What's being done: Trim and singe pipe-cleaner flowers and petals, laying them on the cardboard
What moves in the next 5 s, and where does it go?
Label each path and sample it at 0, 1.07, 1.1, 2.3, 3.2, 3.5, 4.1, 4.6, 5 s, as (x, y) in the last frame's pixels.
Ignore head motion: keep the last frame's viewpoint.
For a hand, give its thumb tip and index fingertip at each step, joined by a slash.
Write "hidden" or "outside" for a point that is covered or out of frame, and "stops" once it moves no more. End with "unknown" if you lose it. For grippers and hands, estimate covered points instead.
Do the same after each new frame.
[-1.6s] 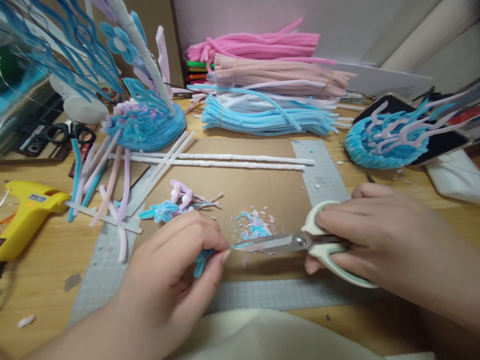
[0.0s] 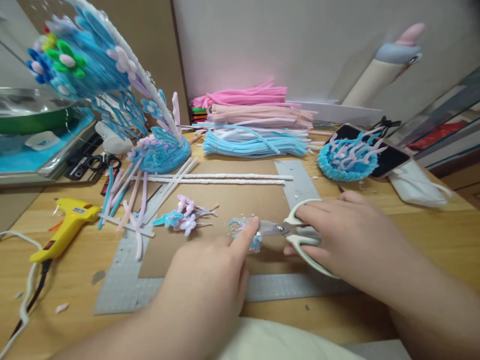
scissors with pale green handles: (289, 230) (285, 214) (285, 214) (281, 195) (279, 187) stops
left hand: (232, 257)/(253, 223) (201, 225)/(203, 201) (200, 226)/(203, 201) (253, 245)/(238, 204) (259, 238)/(258, 211) (228, 223)/(238, 214) (228, 227)/(232, 229) (217, 230)/(217, 239) (201, 209)/(206, 219)
right hand: (290, 241)/(306, 236) (286, 228)/(300, 225) (285, 228)/(299, 225) (290, 205)/(291, 204) (284, 193)/(283, 182) (283, 192)/(282, 180) (296, 208)/(278, 201) (266, 247)/(246, 222) (205, 307)/(203, 254)

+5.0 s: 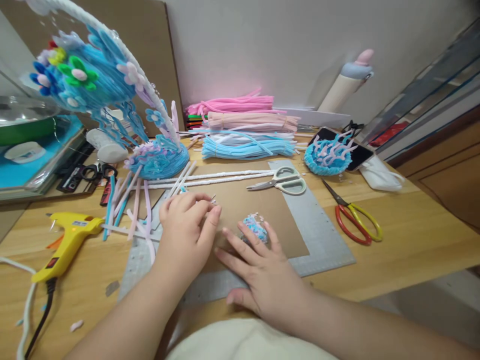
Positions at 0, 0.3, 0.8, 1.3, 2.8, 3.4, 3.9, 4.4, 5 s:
clump of blue and pink fuzz trimmings: (255, 230) (253, 224) (254, 221) (256, 229) (250, 229) (247, 228) (252, 218) (219, 240) (212, 232)
left hand: (216, 209)/(218, 218) (210, 203)/(216, 211) (209, 202)/(217, 211) (235, 229)/(240, 234) (228, 224)/(233, 227) (228, 226)/(234, 228) (240, 232)/(239, 221) (221, 205)/(233, 211) (210, 211)/(226, 205)
right hand: (225, 300)/(216, 252) (235, 261)/(232, 229) (226, 260)/(229, 224) (261, 246)/(263, 216) (246, 250)/(233, 224) (237, 230)/(234, 217) (243, 213)/(241, 204) (216, 253)/(205, 245) (267, 207)/(260, 198)

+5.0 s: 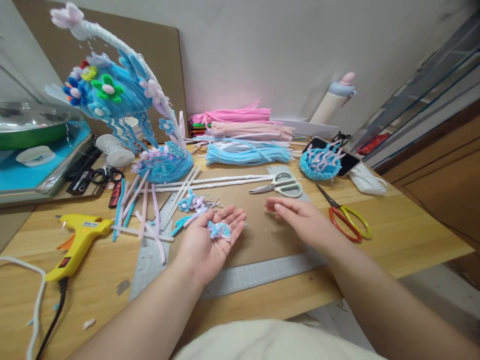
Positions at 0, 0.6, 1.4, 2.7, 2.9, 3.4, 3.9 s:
clump of blue and pink fuzz trimmings: (219, 231) (208, 223) (208, 225) (225, 236) (225, 237) (222, 235) (214, 230)
left hand: (217, 211)/(232, 205) (204, 204)/(218, 196) (205, 204)/(219, 195) (223, 214)/(235, 208) (223, 214)/(235, 207) (219, 213)/(235, 207) (210, 210)/(224, 200)
right hand: (271, 206)/(263, 199) (263, 193)/(238, 193) (260, 206)/(245, 218) (261, 196)/(236, 189) (262, 233)/(235, 191) (273, 222)/(258, 178) (258, 234)/(257, 239)

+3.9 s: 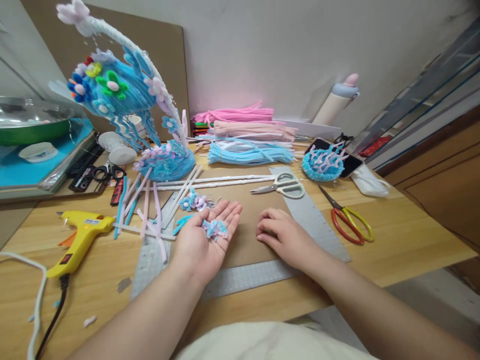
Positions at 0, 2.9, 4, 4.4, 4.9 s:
red and black lighter: (117, 193) (117, 193) (119, 182) (197, 178) (262, 188)
left hand: (211, 209)/(225, 199) (210, 166)/(240, 159) (126, 178)/(118, 170) (193, 200)/(187, 200) (201, 196)/(194, 190)
right hand: (260, 233)/(258, 238) (245, 220)/(235, 183) (258, 205)/(250, 195) (255, 198)/(242, 197) (250, 187)/(245, 186)

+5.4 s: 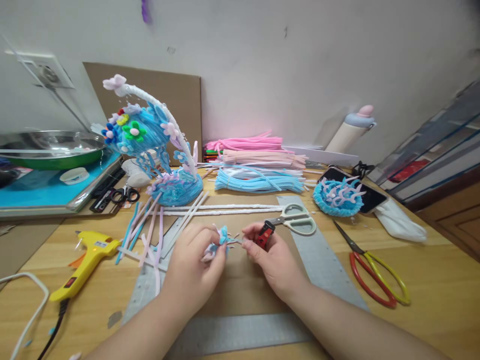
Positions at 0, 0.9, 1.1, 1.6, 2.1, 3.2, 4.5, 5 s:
red and black lighter: (264, 235) (276, 225) (269, 235) (268, 239) (259, 234) (253, 240) (245, 255) (244, 257)
small blue pipe-cleaner flower: (223, 237) (243, 220) (230, 242) (231, 256) (214, 241) (228, 253) (231, 254) (232, 254)
bunch of pink petals with a blue flower: (211, 252) (212, 266) (210, 277) stops
left hand: (220, 241)/(221, 248) (223, 274)/(227, 263) (224, 242)/(223, 233) (238, 259)/(233, 256) (222, 242)/(212, 238) (230, 250)/(221, 249) (233, 252)/(223, 251) (234, 254)/(223, 253)
right hand: (242, 239)/(246, 234) (257, 220)/(252, 213) (248, 233)/(244, 236) (248, 242)/(249, 248) (255, 229)/(250, 238) (250, 238)/(253, 250) (238, 258)/(244, 267) (237, 260)/(244, 269)

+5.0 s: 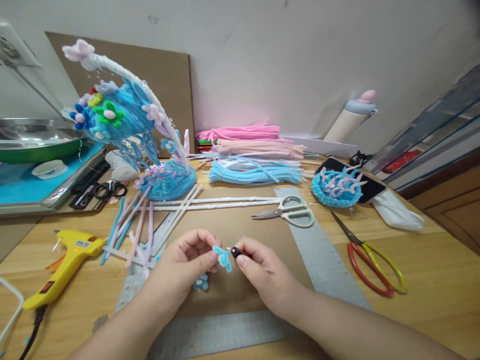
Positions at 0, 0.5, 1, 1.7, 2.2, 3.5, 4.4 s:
red and black lighter: (239, 255) (240, 256) (244, 259) (242, 258) (248, 247) (268, 230) (262, 233)
small blue pipe-cleaner flower: (223, 258) (222, 258) (222, 263) (222, 261) (222, 261) (206, 228) (211, 220)
left hand: (228, 253)/(216, 251) (225, 251)/(215, 250) (227, 255)/(216, 253) (225, 255)/(216, 252) (226, 254)/(216, 251) (205, 222)/(203, 225) (206, 222)/(207, 211)
right hand: (232, 258)/(239, 267) (231, 258)/(241, 269) (234, 263)/(243, 269) (234, 263)/(239, 271) (243, 250)/(248, 260) (271, 210)/(258, 230) (263, 214)/(252, 232)

